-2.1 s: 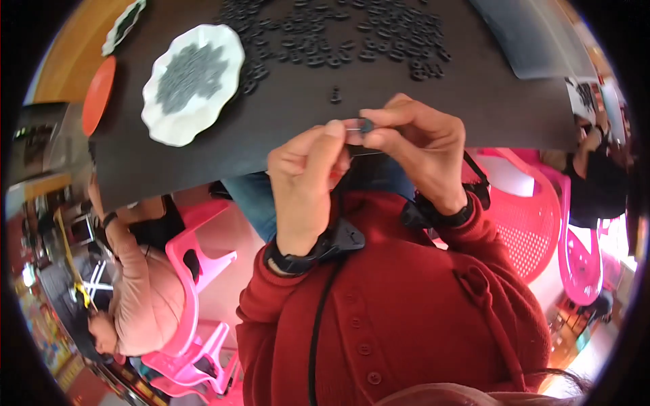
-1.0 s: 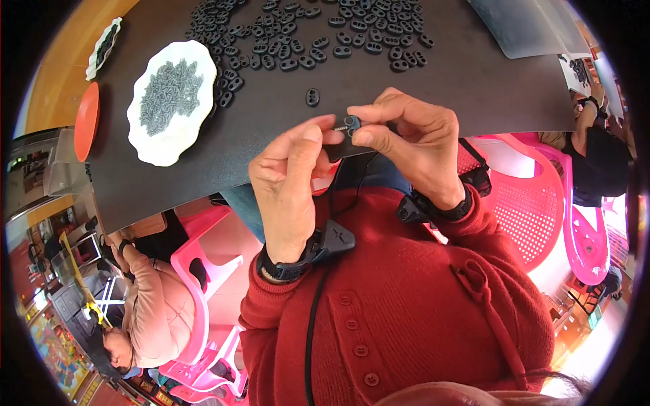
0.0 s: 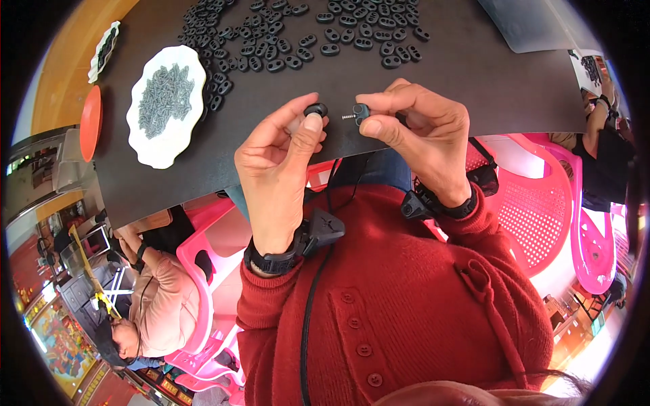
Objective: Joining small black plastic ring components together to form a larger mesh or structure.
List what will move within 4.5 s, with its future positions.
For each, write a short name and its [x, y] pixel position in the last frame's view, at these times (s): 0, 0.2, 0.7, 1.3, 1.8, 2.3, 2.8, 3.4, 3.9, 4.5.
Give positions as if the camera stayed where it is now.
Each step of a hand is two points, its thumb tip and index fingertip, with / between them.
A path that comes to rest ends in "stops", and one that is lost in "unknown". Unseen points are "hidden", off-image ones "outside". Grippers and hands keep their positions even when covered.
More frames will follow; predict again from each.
black plastic cord-lock plunger: [362, 112] [348, 115] [306, 131] [301, 120] [309, 124] [303, 139] [304, 139] [300, 151] [297, 157] [299, 168]
small metal spring: [348, 117] [335, 121] [293, 138] [291, 127] [297, 129] [291, 143] [292, 144] hidden hidden hidden
black oval two-hole cord-lock housing: [316, 110] [297, 118] [275, 138] [292, 144] [284, 143] [275, 145] [278, 146] [285, 153] [282, 158] [282, 172]
left hand: [311, 131]/[309, 114] [296, 142]/[290, 119] [277, 159]/[275, 133] [292, 163]/[286, 135] [281, 163]/[282, 133] [262, 165]/[272, 139] [269, 166]/[274, 139] [278, 172]/[281, 142] [277, 177]/[282, 148] [281, 186]/[283, 157]
right hand: [361, 136]/[357, 112] [347, 141]/[343, 116] [305, 161]/[306, 134] [302, 146]/[297, 122] [309, 150]/[307, 122] [304, 166]/[303, 141] [304, 167]/[302, 142] [300, 172]/[297, 152] [296, 183]/[287, 155] [298, 181]/[288, 157]

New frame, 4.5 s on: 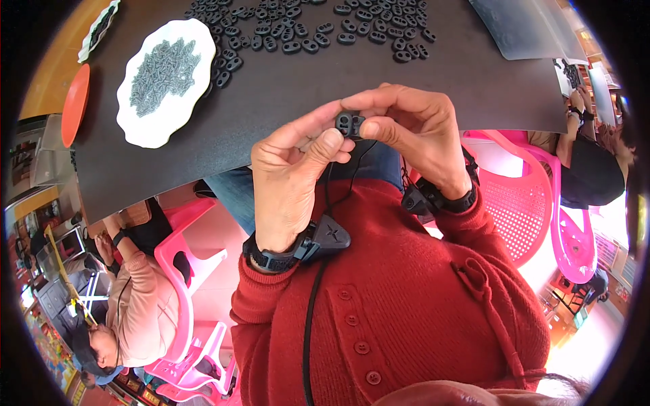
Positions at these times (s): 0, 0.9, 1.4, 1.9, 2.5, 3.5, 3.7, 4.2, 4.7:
black plastic cord-lock plunger: [359, 125] [353, 128] [350, 136] [348, 138] hidden hidden hidden hidden hidden
black oval two-hole cord-lock housing: [345, 124] [341, 127] [338, 138] [337, 140] [356, 114] hidden hidden hidden hidden
left hand: [334, 144]/[332, 117] [326, 148]/[327, 126] [323, 157]/[325, 137] [325, 156]/[324, 135] [340, 134]/[339, 114] [346, 85]/[354, 75] [329, 88]/[337, 77] [303, 90]/[315, 77] [276, 102]/[292, 87]
right hand: [358, 137]/[345, 113] [349, 146]/[335, 113] [341, 158]/[325, 129] [337, 161]/[327, 132] [370, 136]/[351, 101] unknown

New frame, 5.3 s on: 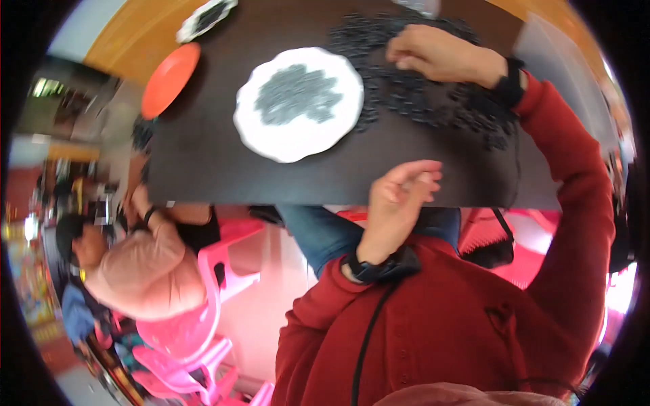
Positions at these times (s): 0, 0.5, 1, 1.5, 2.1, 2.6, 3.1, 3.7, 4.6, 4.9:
pinch of small metal springs: hidden hidden hidden [316, 74] [378, 103] [424, 131] stops
left hand: [427, 186]/[435, 174] [406, 238]/[418, 227] [400, 252]/[412, 246] [418, 192]/[425, 180] [434, 181]/[440, 170] [441, 175]/[444, 167] [434, 171]/[438, 162] [431, 163]/[435, 163] stops
right hand: [399, 72]/[397, 65] [303, 138]/[296, 126] [302, 134]/[304, 126] [313, 97]/[317, 90] [401, 119]/[402, 117] [437, 135]/[430, 131] [447, 132]/[442, 134] [441, 160]/[438, 165] [444, 165]/[442, 165] [443, 163]/[443, 160]

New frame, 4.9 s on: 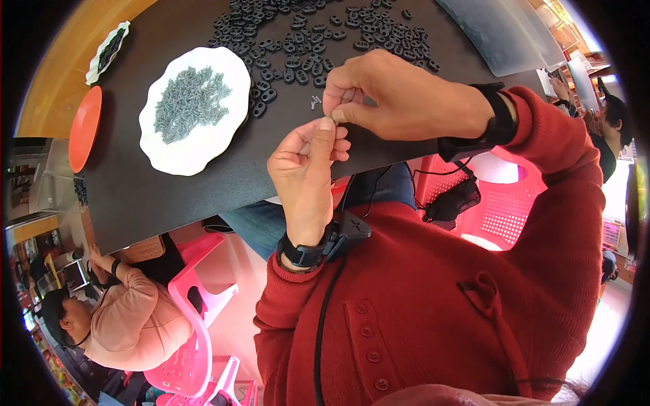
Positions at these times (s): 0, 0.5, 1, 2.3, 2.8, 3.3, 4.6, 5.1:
small metal spring: [330, 118] [328, 121] [326, 120] hidden [326, 124] hidden [467, 127] hidden
left hand: [321, 132]/[329, 132] [314, 138]/[320, 130] [322, 139]/[320, 130] [331, 144]/[329, 141] [322, 140]/[321, 138] [314, 133]/[314, 135] [457, 134]/[460, 135] [454, 135]/[452, 139]
right hand: [333, 127]/[336, 122] [335, 126]/[339, 119] [331, 127]/[342, 127] [333, 130]/[351, 126] [322, 127]/[345, 131] [340, 92]/[345, 90] [470, 142]/[472, 133] [483, 106]/[482, 109]

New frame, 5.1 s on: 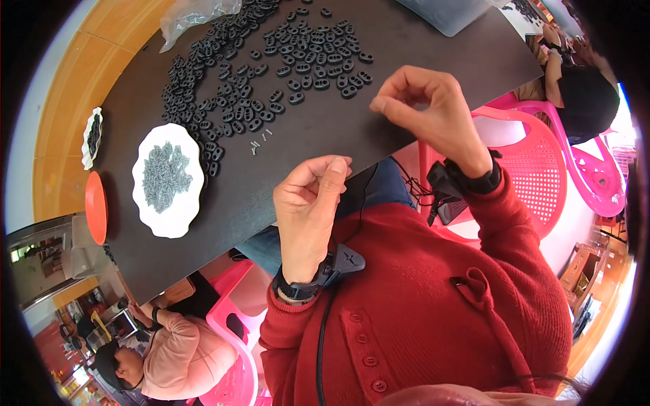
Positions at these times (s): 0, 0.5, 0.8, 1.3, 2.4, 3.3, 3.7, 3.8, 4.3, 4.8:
black plastic cord-lock plunger: hidden hidden hidden hidden hidden hidden hidden [210, 203] [252, 195] [262, 185]
left hand: [334, 175]/[343, 174] [314, 183]/[322, 180] [278, 204]/[286, 195] [183, 253]/[180, 246] [242, 228]/[245, 217] [213, 243]/[220, 229] [195, 219]/[215, 208] [205, 218]/[226, 209] [245, 208]/[260, 202] [252, 203]/[265, 207]
right hand: [378, 114]/[382, 116] [368, 104]/[377, 105] [344, 147]/[349, 149] [292, 201]/[286, 198] [240, 77]/[244, 64] [205, 92]/[210, 89] [210, 197]/[190, 194] [237, 211]/[208, 210] [272, 207]/[248, 193] [260, 191]/[257, 182]

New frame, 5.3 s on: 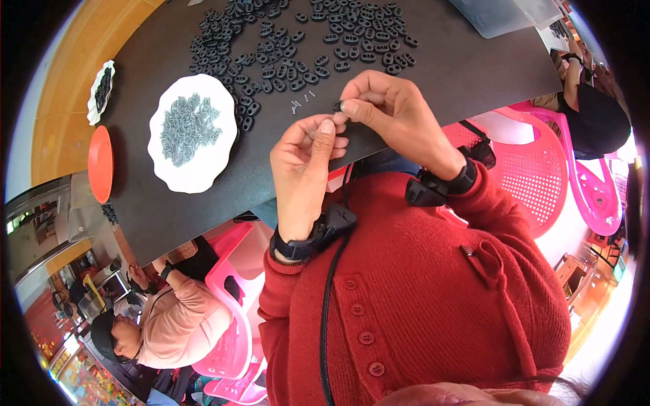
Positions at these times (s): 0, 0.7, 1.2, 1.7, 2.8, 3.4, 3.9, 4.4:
small metal spring: hidden [324, 116] [327, 110] hidden [336, 99] [300, 126] [318, 117] [334, 108]
black plastic cord-lock plunger: [338, 106] [335, 115] [337, 106] [339, 98] [353, 93] [322, 129] [310, 129] [349, 107]
left hand: [326, 133]/[333, 132] [317, 128]/[335, 127] [321, 123]/[333, 123] [326, 117]/[342, 113] [322, 103]/[339, 119] [289, 134]/[309, 147] [289, 144]/[305, 145] [320, 117]/[333, 120]
right hand: [343, 118]/[343, 118] [344, 120]/[345, 115] [346, 119]/[347, 110] [345, 111]/[350, 103] [360, 104]/[350, 98] [327, 136]/[324, 136] [323, 141]/[317, 132] [352, 122]/[344, 103]

